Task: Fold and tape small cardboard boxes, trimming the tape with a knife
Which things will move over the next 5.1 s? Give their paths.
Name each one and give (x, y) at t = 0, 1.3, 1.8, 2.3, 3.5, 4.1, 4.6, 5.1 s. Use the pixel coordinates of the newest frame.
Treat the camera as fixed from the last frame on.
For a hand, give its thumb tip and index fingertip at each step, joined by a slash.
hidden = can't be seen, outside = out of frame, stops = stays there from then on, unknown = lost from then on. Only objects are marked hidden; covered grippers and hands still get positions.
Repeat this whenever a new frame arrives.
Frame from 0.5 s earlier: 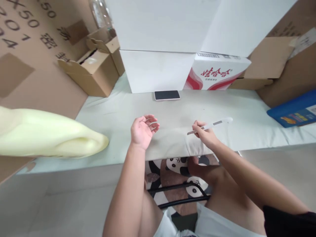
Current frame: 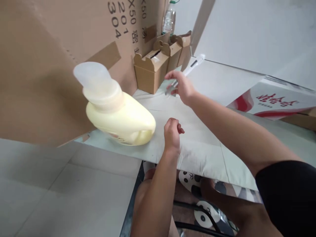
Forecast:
white utility knife: (187, 72) outside outside outside outside outside outside outside
small brown cardboard box: (151, 72) (216, 147) (199, 151) (219, 156) (233, 144) (229, 142) (227, 138) (225, 148)
left hand: (178, 121)/(178, 126) (232, 133)/(217, 123) (245, 133)/(213, 125) (236, 135)/(219, 124) (240, 145)/(233, 133) (241, 145)/(232, 133) (238, 142)/(236, 133) (236, 140)/(235, 123)
right hand: (168, 73)/(166, 81) outside/(289, 191) unknown

